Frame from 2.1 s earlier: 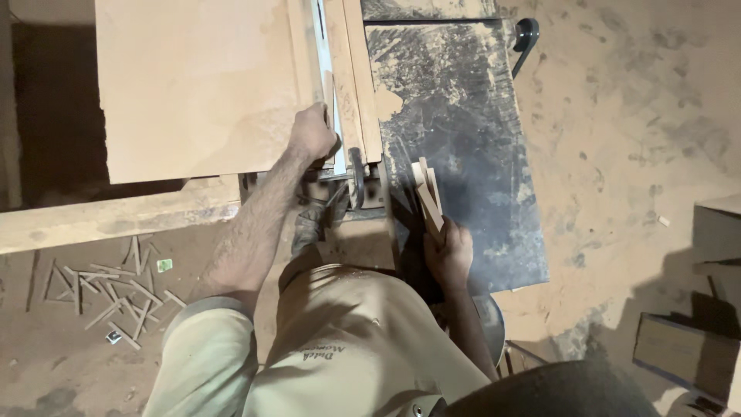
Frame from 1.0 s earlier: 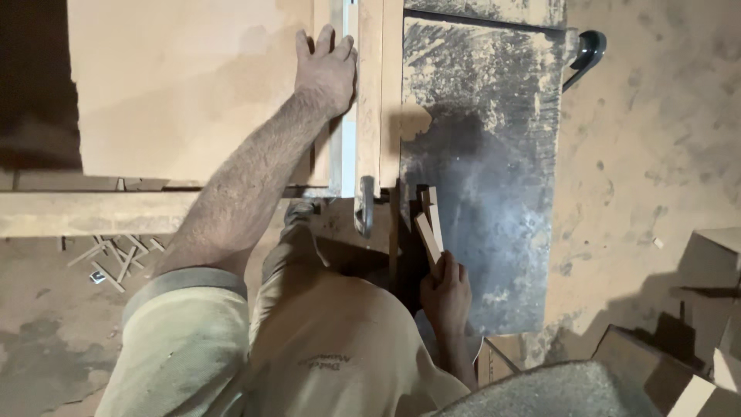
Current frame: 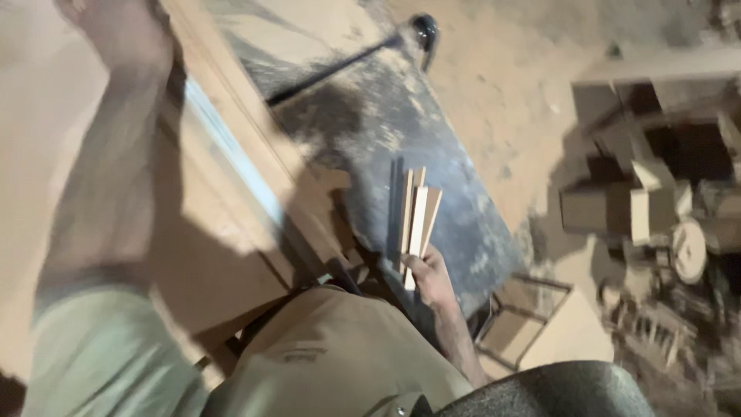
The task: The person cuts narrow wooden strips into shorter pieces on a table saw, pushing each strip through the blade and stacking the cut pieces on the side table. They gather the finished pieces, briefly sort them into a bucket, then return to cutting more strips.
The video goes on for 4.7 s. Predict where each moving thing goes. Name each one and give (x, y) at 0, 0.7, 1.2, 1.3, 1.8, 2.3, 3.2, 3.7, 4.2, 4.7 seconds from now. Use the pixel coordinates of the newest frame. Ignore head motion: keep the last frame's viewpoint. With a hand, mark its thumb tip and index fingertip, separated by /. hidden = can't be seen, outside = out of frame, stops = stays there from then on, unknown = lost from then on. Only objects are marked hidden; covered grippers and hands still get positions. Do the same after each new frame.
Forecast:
handful of narrow wooden strips: (418, 226) (417, 216) (408, 217) (407, 216) (405, 214) (414, 227) (391, 206) (407, 223) (404, 222) (417, 222)
narrow wooden strip: hidden (263, 184) (272, 191) (268, 187) (231, 138) hidden hidden hidden hidden hidden
narrow wooden strip: hidden hidden hidden hidden hidden hidden hidden (377, 246) (276, 209) (280, 205)
left hand: (163, 14)/outside (286, 208)/(271, 197) (283, 206)/(262, 172) (280, 208)/(259, 173) (245, 165)/(222, 128) (198, 104)/(182, 71) (386, 230)/(379, 201) (374, 255)/(366, 248) (279, 207)/(267, 196) (292, 219)/(270, 194)
right hand: (405, 256)/(401, 258) (423, 243)/(432, 224) (425, 245)/(427, 230) (424, 241)/(427, 229) (422, 240)/(425, 226) (428, 249)/(432, 237) (390, 244)/(379, 224) (402, 260)/(398, 240) (414, 247)/(422, 229) (427, 257)/(427, 243)

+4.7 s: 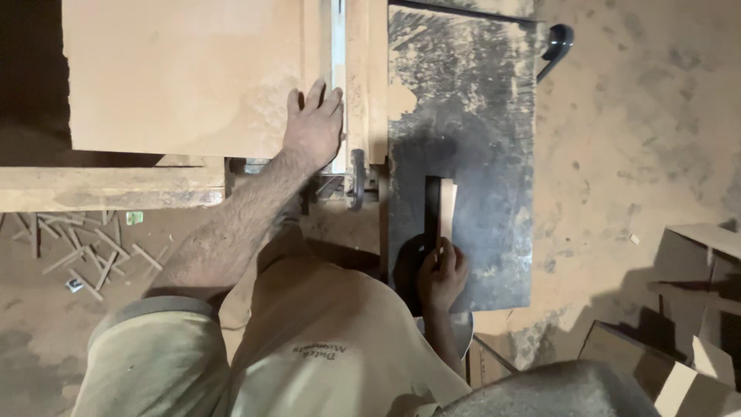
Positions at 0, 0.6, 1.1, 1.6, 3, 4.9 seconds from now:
handful of narrow wooden strips: (447, 214) (447, 229) (442, 233) (429, 153) (441, 206) (479, 227)
narrow wooden strip: (339, 116) (339, 41) hidden hidden hidden hidden
left hand: (341, 135)/(338, 101) (339, 77)/(338, 24) outside (406, 139)/(420, 128) (330, 69)/(338, 38) (373, 124)/(371, 107)
right hand: (436, 254)/(445, 239) (437, 266)/(445, 253) (436, 269)/(447, 255) (412, 197)/(418, 180) (433, 246)/(445, 230) (459, 255)/(470, 250)

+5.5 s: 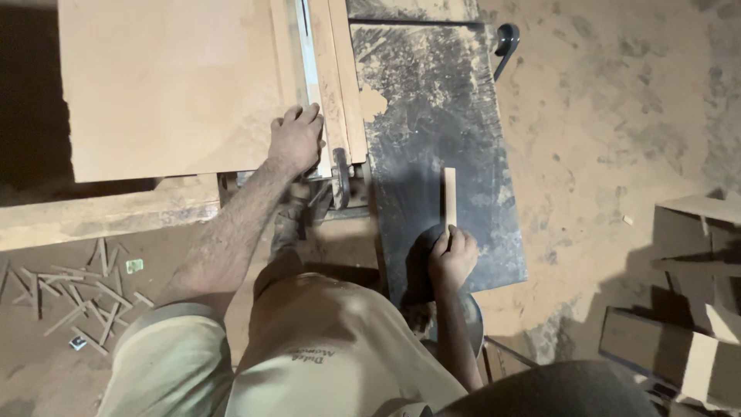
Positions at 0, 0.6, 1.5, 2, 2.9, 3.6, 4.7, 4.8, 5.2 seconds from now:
handful of narrow wooden strips: (449, 200) (450, 208) (457, 220) (362, 113) (318, 107) (308, 57) hidden hidden hidden
narrow wooden strip: (315, 107) (310, 51) hidden hidden hidden hidden hidden hidden hidden
left hand: (321, 148)/(319, 119) (316, 100)/(310, 61) outside (344, 117)/(357, 91) (326, 147)/(321, 117) (310, 88)/(307, 58) unknown
right hand: (445, 234)/(452, 226) (447, 241)/(448, 233) (455, 248)/(464, 238) (377, 166)/(377, 152) (412, 218)/(421, 206) (411, 241)/(421, 223) (378, 246)/(405, 228) (381, 230)/(406, 218) (336, 303)/(350, 295)

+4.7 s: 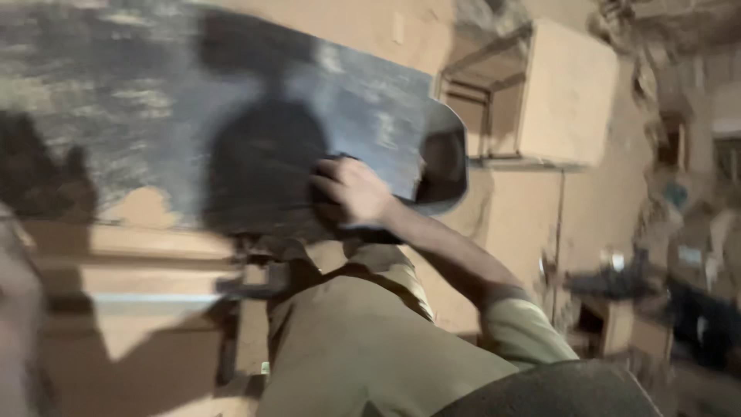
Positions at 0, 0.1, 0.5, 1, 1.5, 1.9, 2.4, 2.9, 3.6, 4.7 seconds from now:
large bundle of wooden strips: hidden hidden hidden hidden hidden hidden hidden hidden (385, 200) (399, 184)
right hand: (328, 211)/(317, 177) (311, 203)/(308, 173) (365, 257)/(362, 242) (431, 187)/(431, 172) (399, 142)/(396, 133) (391, 151)/(391, 143) (396, 168)/(398, 158) (392, 178)/(395, 168) (370, 198)/(370, 198) (391, 168)/(392, 174)

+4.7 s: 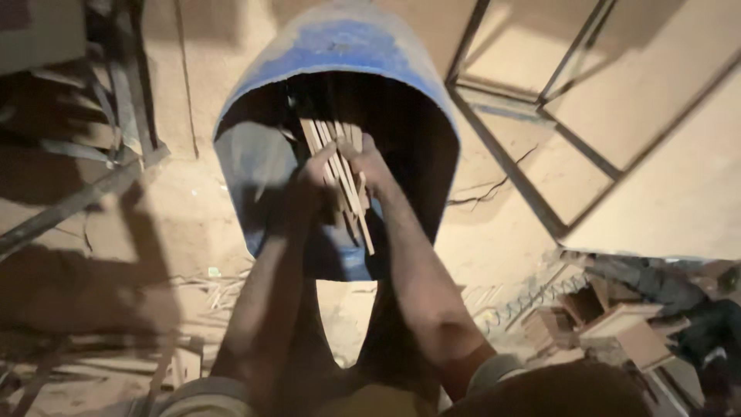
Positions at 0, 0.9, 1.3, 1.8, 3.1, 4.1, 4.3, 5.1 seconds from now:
large bundle of wooden strips: (339, 174) (350, 168) (362, 172) (429, 230) outside outside outside outside
left hand: (332, 133)/(352, 136) (355, 161)/(354, 135) (373, 166)/(376, 152) (439, 240)/(437, 221) outside outside outside outside
right hand: (335, 135)/(350, 131) (346, 163)/(344, 127) (361, 166)/(360, 142) (442, 235)/(428, 233) outside (150, 391)/(189, 298) (119, 416)/(142, 302) outside

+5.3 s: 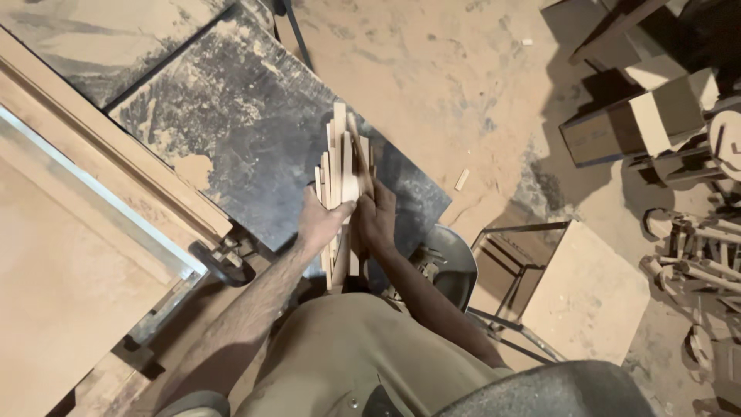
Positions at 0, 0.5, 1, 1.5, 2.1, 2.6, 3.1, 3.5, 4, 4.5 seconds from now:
large bundle of wooden strips: (345, 188) (350, 201) (352, 200) (352, 187) (348, 184) (372, 185) (348, 280) (356, 269) (361, 288) (374, 238)
left hand: (352, 202)/(334, 186) (345, 219)/(327, 198) (348, 214)/(333, 198) (355, 182)/(327, 179) (341, 174)/(347, 179) (358, 247)/(356, 211) (343, 268)/(339, 243) (354, 274)/(353, 230) (351, 288)/(353, 260) (362, 243)/(341, 231)
right hand: (366, 193)/(369, 177) (494, 206)/(490, 202) (356, 210)/(377, 203) (361, 195)/(355, 208) (354, 181)/(347, 190) (375, 241)/(374, 223) (352, 299)/(366, 233) (350, 305)/(375, 225) (373, 311)/(379, 250) (376, 246)/(376, 230)

